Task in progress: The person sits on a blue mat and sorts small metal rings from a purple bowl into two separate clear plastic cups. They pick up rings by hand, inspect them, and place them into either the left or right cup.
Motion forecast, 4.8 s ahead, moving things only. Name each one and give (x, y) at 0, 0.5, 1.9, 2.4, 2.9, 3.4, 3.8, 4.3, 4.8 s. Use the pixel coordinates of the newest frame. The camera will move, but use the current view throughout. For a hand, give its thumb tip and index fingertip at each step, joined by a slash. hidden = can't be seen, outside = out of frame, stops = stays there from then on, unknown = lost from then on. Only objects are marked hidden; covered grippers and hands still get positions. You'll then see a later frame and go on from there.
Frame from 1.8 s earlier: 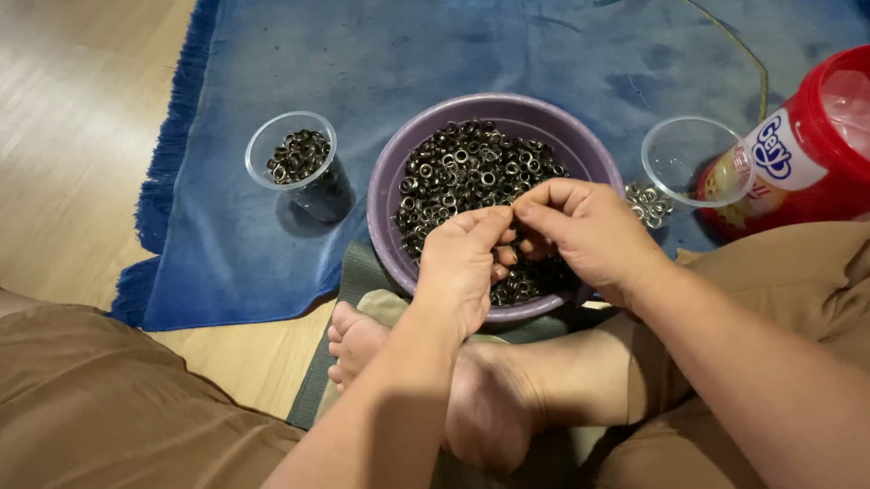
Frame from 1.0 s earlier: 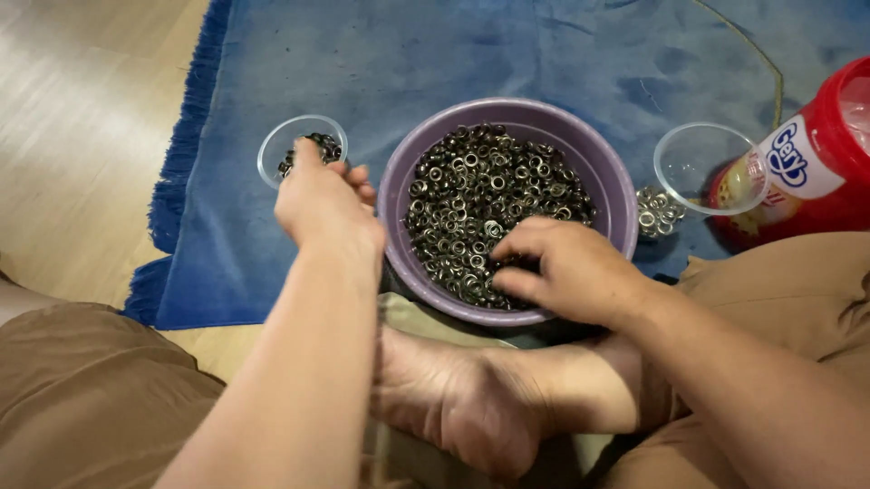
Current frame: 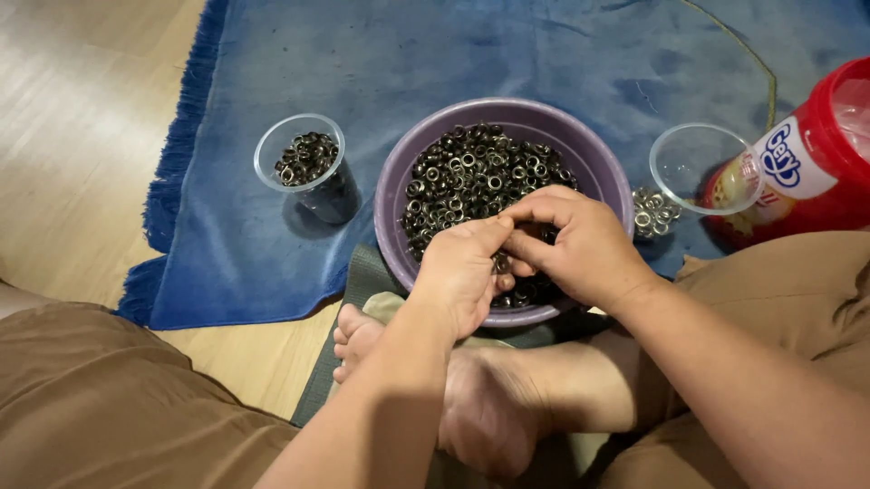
bunch of dark metal rings: (502, 262) (516, 221) (517, 237) hidden hidden hidden hidden hidden hidden
small dark metal ring: hidden hidden hidden hidden (495, 225) (511, 231) (516, 221) (511, 211) hidden
left hand: (510, 219)/(519, 221) (510, 204)/(511, 215) (509, 211)/(511, 228) (356, 164)/(380, 182) (471, 217)/(475, 203) (493, 209)/(508, 219) (507, 222)/(515, 221) (502, 212)/(512, 221) (282, 147)/(275, 133)
right hand: (507, 240)/(499, 222) (514, 231)/(503, 202) (522, 220)/(513, 216) (513, 236)/(500, 229) (495, 236)/(486, 214) (517, 223)/(518, 220) (517, 219)/(520, 212) (512, 205)/(509, 208) (492, 291)/(485, 268)

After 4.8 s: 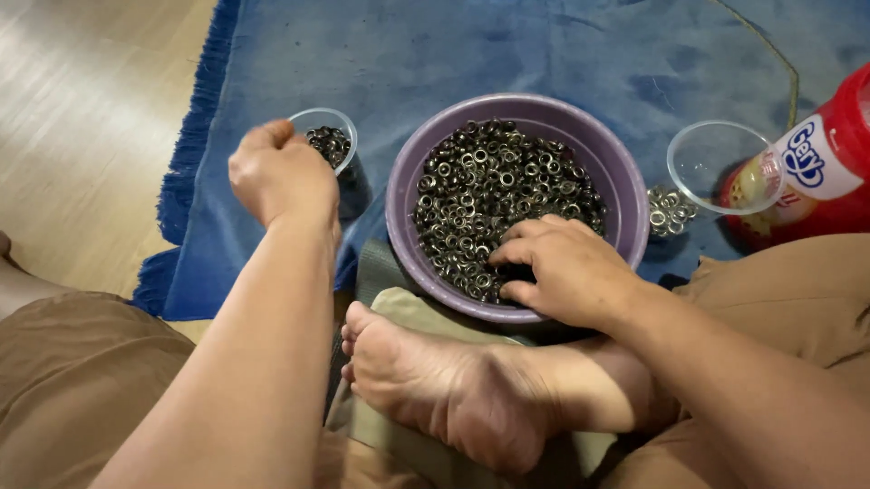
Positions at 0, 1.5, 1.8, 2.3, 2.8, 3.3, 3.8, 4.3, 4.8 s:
left hand: (296, 141)/(289, 126) (528, 217)/(530, 206) (528, 233)/(518, 204) (519, 222)/(509, 198) (530, 214)/(523, 195) (525, 205)/(523, 197) (518, 204)/(519, 199) (528, 210)/(523, 194) (501, 201)/(498, 191)
right hand: (504, 289)/(497, 265) (536, 218)/(523, 203) (530, 224)/(521, 206) (535, 223)/(523, 187) (536, 207)/(526, 201) (537, 207)/(530, 197) (528, 213)/(527, 187) (534, 207)/(526, 200) (528, 230)/(517, 214)

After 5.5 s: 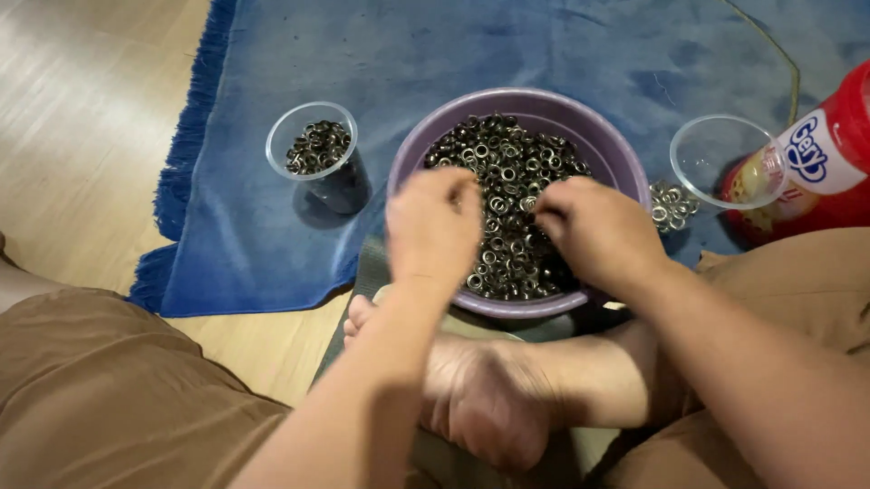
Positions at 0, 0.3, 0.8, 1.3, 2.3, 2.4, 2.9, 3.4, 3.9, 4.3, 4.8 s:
bunch of dark metal rings: hidden hidden hidden hidden hidden hidden hidden (497, 213) (520, 197) (525, 199) (509, 213)
left hand: (468, 189)/(473, 182) (541, 217)/(536, 223) (532, 208)/(532, 202) (517, 217)/(526, 209) (330, 158)/(329, 139) (336, 161)/(335, 146) (505, 228)/(468, 214) (519, 219)/(504, 206) (509, 190)/(510, 187) (517, 198)/(517, 200) (534, 210)/(523, 198)
right hand: (541, 221)/(538, 216) (532, 220)/(514, 200) (540, 219)/(523, 203) (540, 202)/(527, 189) (495, 286)/(492, 238) (496, 287)/(497, 245) (496, 250)/(503, 244) (517, 242)/(496, 201) (528, 204)/(523, 189) (527, 206)/(520, 194) (532, 212)/(529, 207)

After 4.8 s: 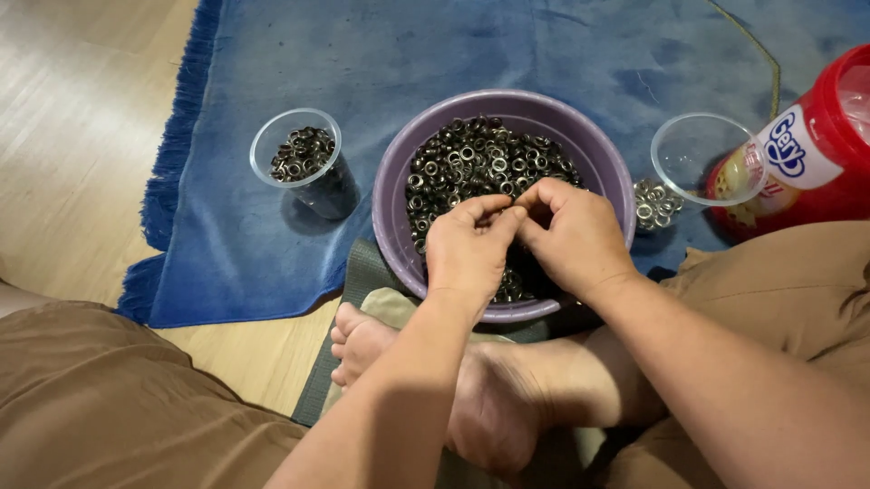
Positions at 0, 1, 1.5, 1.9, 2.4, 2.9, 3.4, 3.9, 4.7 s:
left hand: (519, 212)/(508, 201) (490, 203)/(492, 193) (503, 202)/(497, 194) (505, 203)/(504, 204) (500, 202)/(500, 198) (502, 205)/(500, 204) (499, 204)/(492, 198) (498, 204)/(491, 197) (508, 207)/(505, 205)
right hand: (517, 215)/(514, 210) (510, 210)/(507, 208) (510, 213)/(500, 203) (500, 223)/(496, 204) (495, 227)/(498, 209) (508, 220)/(497, 213) (542, 192)/(533, 179) (619, 154)/(682, 124) (510, 220)/(509, 202)

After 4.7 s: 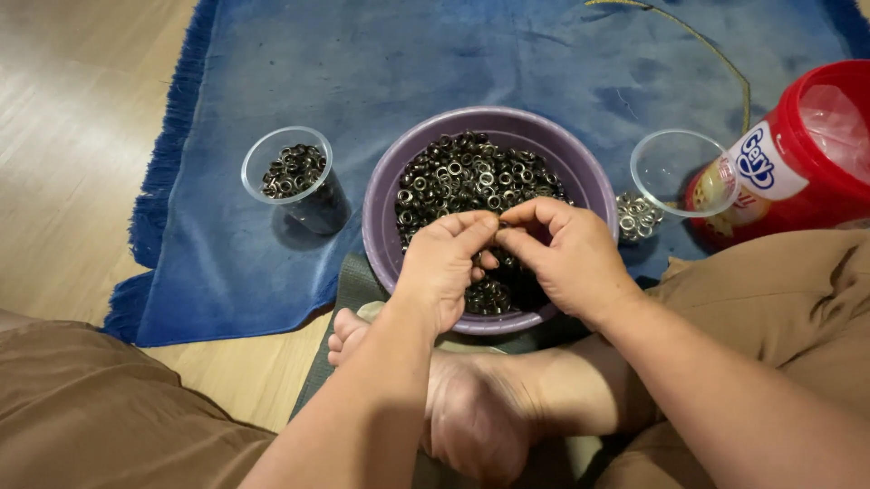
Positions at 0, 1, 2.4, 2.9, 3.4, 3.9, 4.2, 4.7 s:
bunch of dark metal rings: (499, 223) (502, 225) (477, 253) (471, 241) hidden hidden hidden hidden
left hand: (495, 219)/(493, 217) (496, 217)/(495, 220) (471, 204)/(492, 220) (460, 204)/(480, 210) (498, 214)/(493, 220) (484, 218)/(487, 212) (467, 185)/(464, 205) (231, 142)/(240, 147)
right hand: (498, 232)/(497, 215) (512, 224)/(514, 210) (678, 147)/(680, 136) (477, 252)/(469, 244) (497, 227)/(486, 213) (566, 180)/(561, 168) (511, 243)/(495, 212) (497, 257)/(489, 231)

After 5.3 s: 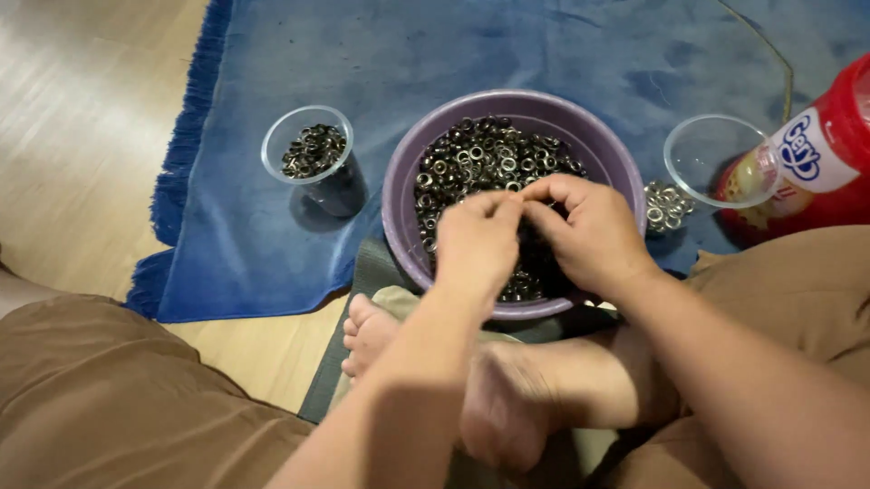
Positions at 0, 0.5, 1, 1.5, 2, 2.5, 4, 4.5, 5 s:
bunch of dark metal rings: hidden (529, 207) (511, 210) (521, 215) (510, 249) (503, 242) (501, 247) (501, 244) (490, 234)
left hand: (517, 197)/(520, 196) (535, 216)/(523, 205) (516, 217)/(516, 215) (517, 209)/(519, 213) (527, 208)/(527, 209) (515, 208)/(518, 210) (515, 220)/(520, 207) (513, 200)/(518, 213) (482, 205)/(496, 211)
right hand: (520, 204)/(510, 196) (535, 206)/(526, 199) (523, 215)/(519, 209) (523, 215)/(521, 208) (537, 212)/(517, 202) (523, 215)/(513, 201) (689, 117)/(693, 107) (517, 221)/(515, 202) (496, 246)/(499, 220)

